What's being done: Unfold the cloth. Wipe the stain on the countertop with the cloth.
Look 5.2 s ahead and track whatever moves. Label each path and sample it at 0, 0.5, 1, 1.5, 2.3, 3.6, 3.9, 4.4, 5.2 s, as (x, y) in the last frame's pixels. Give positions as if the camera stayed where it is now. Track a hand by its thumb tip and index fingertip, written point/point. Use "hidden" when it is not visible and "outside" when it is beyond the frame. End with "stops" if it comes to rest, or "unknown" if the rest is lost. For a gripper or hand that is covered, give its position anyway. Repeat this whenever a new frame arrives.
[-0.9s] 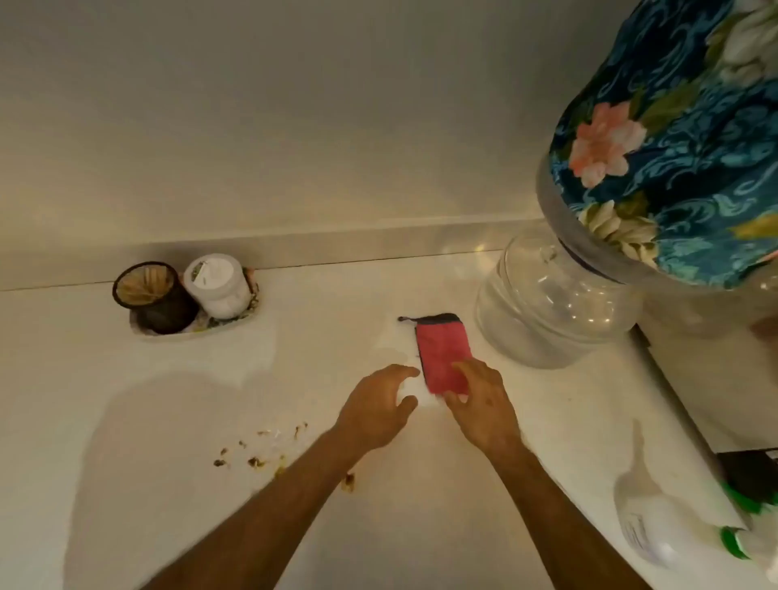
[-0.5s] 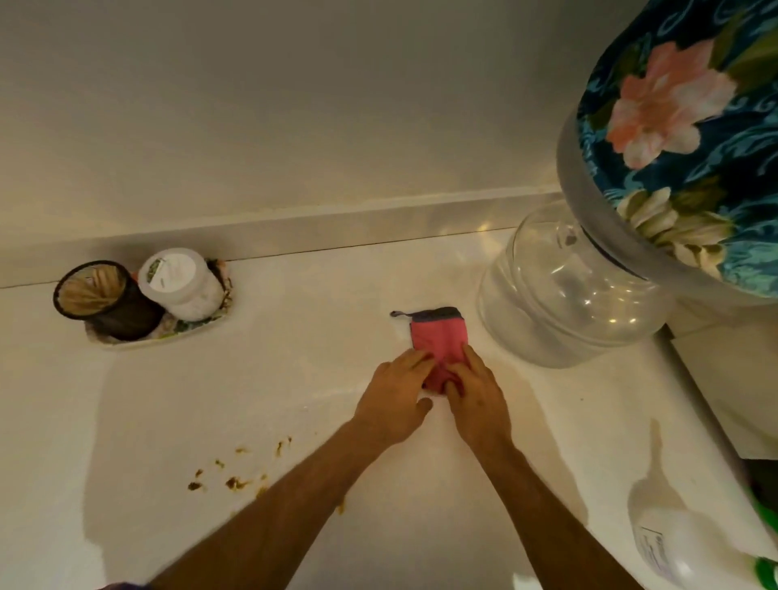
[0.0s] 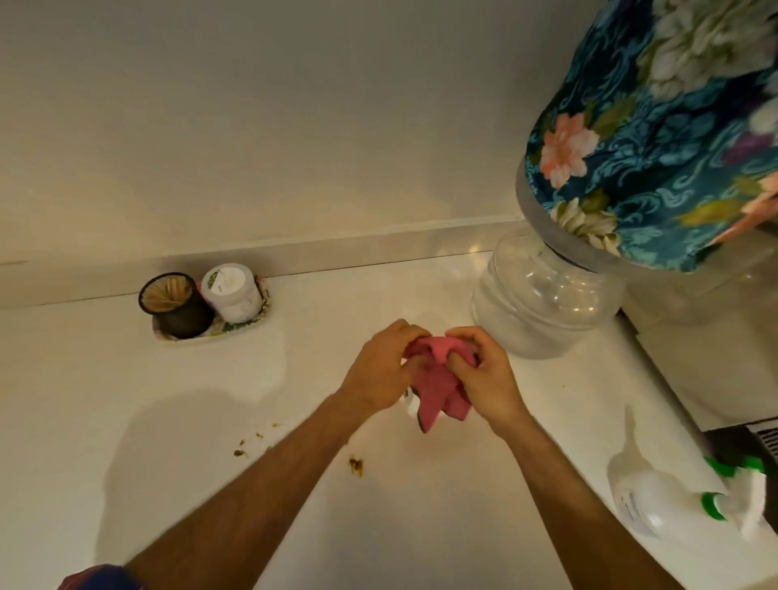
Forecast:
pink cloth with gray trim: (440, 380) (392, 496) (377, 473) (377, 494) (265, 476) (278, 584) (355, 505) (239, 441) (375, 488)
left hand: (421, 359)/(431, 344) (353, 420)/(381, 410) (332, 491)/(356, 483) (207, 524)/(185, 479) (177, 520)/(156, 474) (170, 540)/(153, 480) stops
right hand: (446, 360)/(447, 335) (406, 452)/(388, 435) (395, 510)/(387, 470) (357, 484)/(403, 453) (234, 501)/(232, 456) outside/(261, 545) (318, 519)/(344, 464) (197, 465)/(214, 419) (333, 492)/(360, 439)

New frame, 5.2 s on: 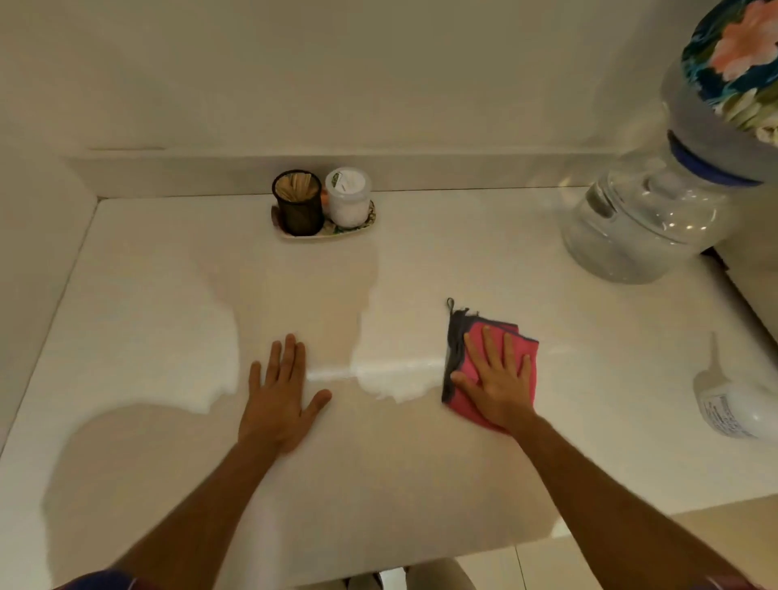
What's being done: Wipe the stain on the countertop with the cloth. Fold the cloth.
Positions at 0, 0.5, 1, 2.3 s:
pink cloth with gray trim: (491, 369) (426, 361) (431, 381) (534, 296)
left hand: (325, 388)/(296, 344) (326, 383)/(298, 344) (435, 397)/(407, 374) (505, 270)/(505, 274)
right hand: (454, 368)/(471, 331) (391, 368)/(397, 329) (458, 416)/(450, 374) (552, 277)/(554, 289)

